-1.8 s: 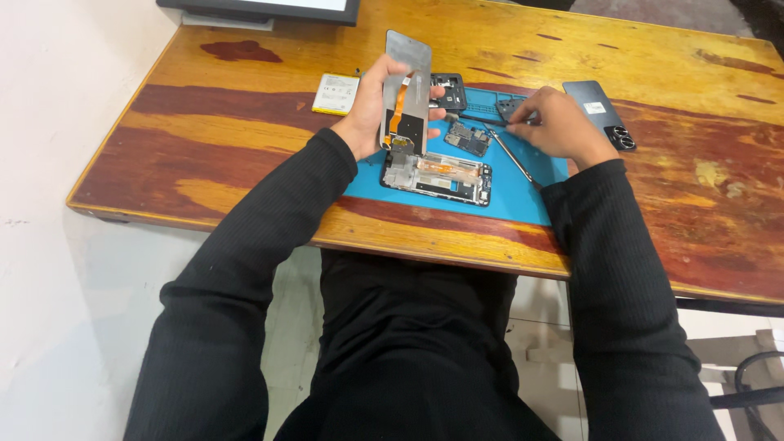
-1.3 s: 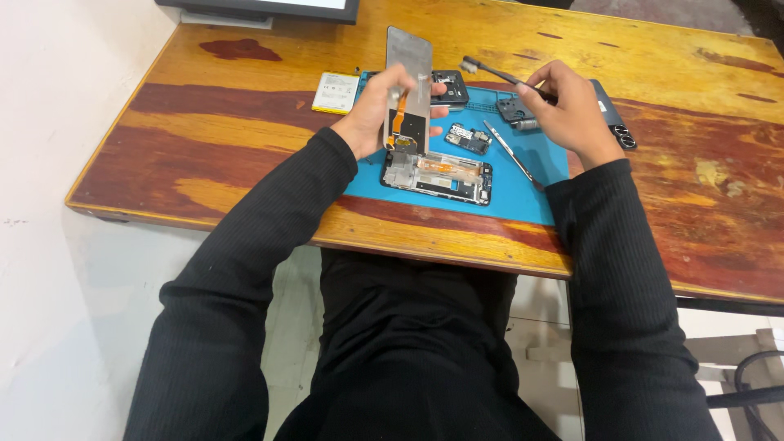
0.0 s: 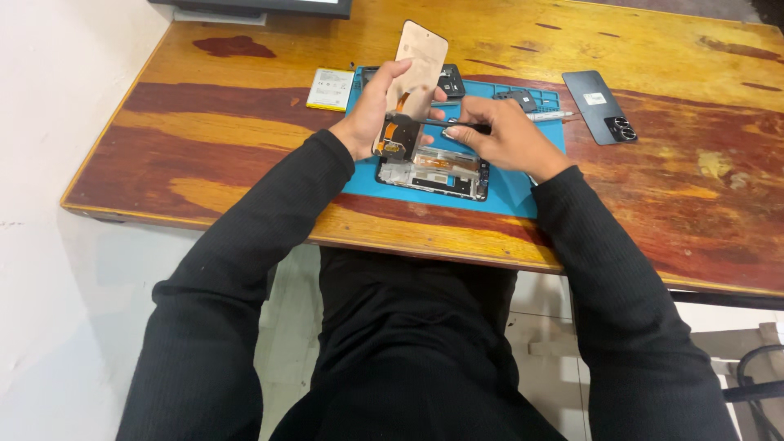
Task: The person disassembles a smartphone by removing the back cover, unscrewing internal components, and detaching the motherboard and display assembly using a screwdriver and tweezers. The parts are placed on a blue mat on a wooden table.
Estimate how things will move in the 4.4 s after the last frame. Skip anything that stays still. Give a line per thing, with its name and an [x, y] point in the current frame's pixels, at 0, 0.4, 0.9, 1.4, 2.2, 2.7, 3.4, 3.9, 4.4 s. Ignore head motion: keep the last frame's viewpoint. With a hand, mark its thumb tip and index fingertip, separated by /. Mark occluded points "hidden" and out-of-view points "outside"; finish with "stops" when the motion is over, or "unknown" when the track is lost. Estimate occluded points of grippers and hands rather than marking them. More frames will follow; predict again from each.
phone display panel with orange flex cable: [412, 91] [407, 91] [404, 92] [402, 86] [396, 81] [394, 82] [395, 81] [396, 82] [401, 88]
small black cleaning brush: [436, 121] [436, 117] [438, 114] [448, 126] [436, 136] [432, 141] [455, 114] [454, 132] [436, 128]
left hand: [401, 62]/[438, 82] [396, 56]/[434, 77] [393, 50]/[435, 74] [382, 42]/[433, 71] [369, 40]/[426, 57] [368, 36]/[423, 58] [371, 39]/[424, 55] [374, 38]/[427, 59] [382, 44]/[433, 61]
right hand: [450, 132]/[467, 133] [450, 127]/[470, 132] [450, 128]/[474, 135] [462, 138]/[480, 140] [448, 145]/[468, 147] [445, 149]/[463, 151] [468, 125]/[486, 131] [469, 143]/[485, 146] [448, 138]/[469, 144]

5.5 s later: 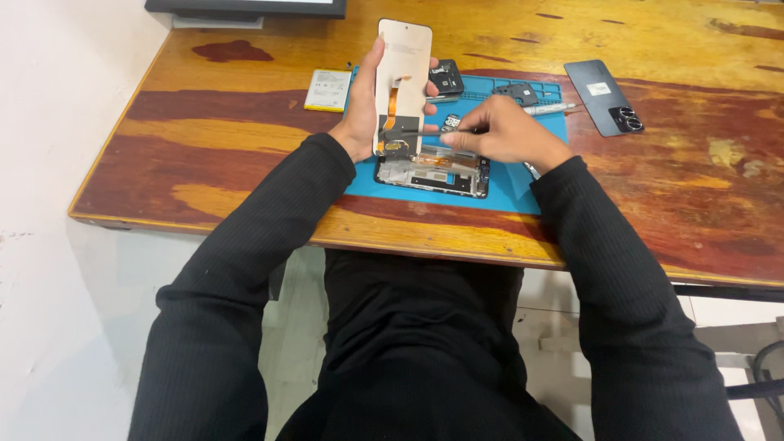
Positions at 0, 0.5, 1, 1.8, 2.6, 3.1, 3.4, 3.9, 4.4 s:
phone display panel with orange flex cable: [402, 88] [399, 85] [396, 83] [374, 69] [316, 63] [316, 68] [319, 68] [320, 66] [313, 66]
small black cleaning brush: [432, 134] [431, 146] [436, 135] [463, 124] [501, 94] [500, 94] [500, 96] [499, 97] hidden
left hand: [376, 43]/[435, 63] [372, 38]/[433, 60] [366, 36]/[430, 57] [329, 25]/[404, 35] [338, 56]/[302, 66] [339, 42]/[304, 42] [343, 49]/[304, 37] [343, 49]/[305, 29] [325, 49]/[319, 36]
right hand: [445, 142]/[461, 150] [442, 150]/[450, 152] [445, 143]/[456, 151] [470, 131]/[483, 131] [508, 105]/[524, 110] stops

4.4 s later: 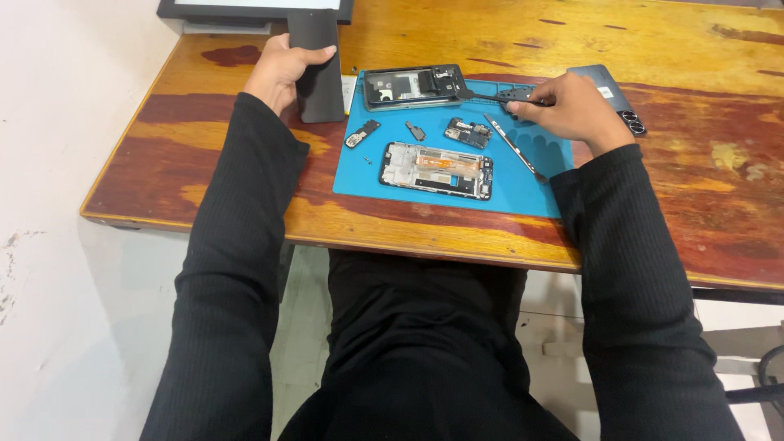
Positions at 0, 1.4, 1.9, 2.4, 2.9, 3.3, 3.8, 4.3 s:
phone display panel with orange flex cable: [317, 67] [336, 77] [321, 89] stops
small black cleaning brush: hidden [433, 163] [471, 96] [471, 93] [542, 40] [523, 97] [512, 108] [509, 104]
phone midframe with copper strip: hidden [439, 168] [464, 96] [447, 102] [450, 105] [431, 106] stops
left hand: [329, 51]/[323, 38] [358, 50]/[338, 23] [414, 93]/[423, 51] [441, 99]/[442, 71] [443, 102]/[443, 76] [427, 91]/[449, 91] [419, 110]/[450, 73] [414, 107]/[450, 67]
right hand: [513, 110]/[528, 110] [445, 197]/[449, 151] [468, 121]/[476, 94] [506, 75]/[496, 101] [580, 38]/[572, 78] [568, 79]/[585, 97] [526, 122]/[538, 111] [517, 148]/[519, 135]

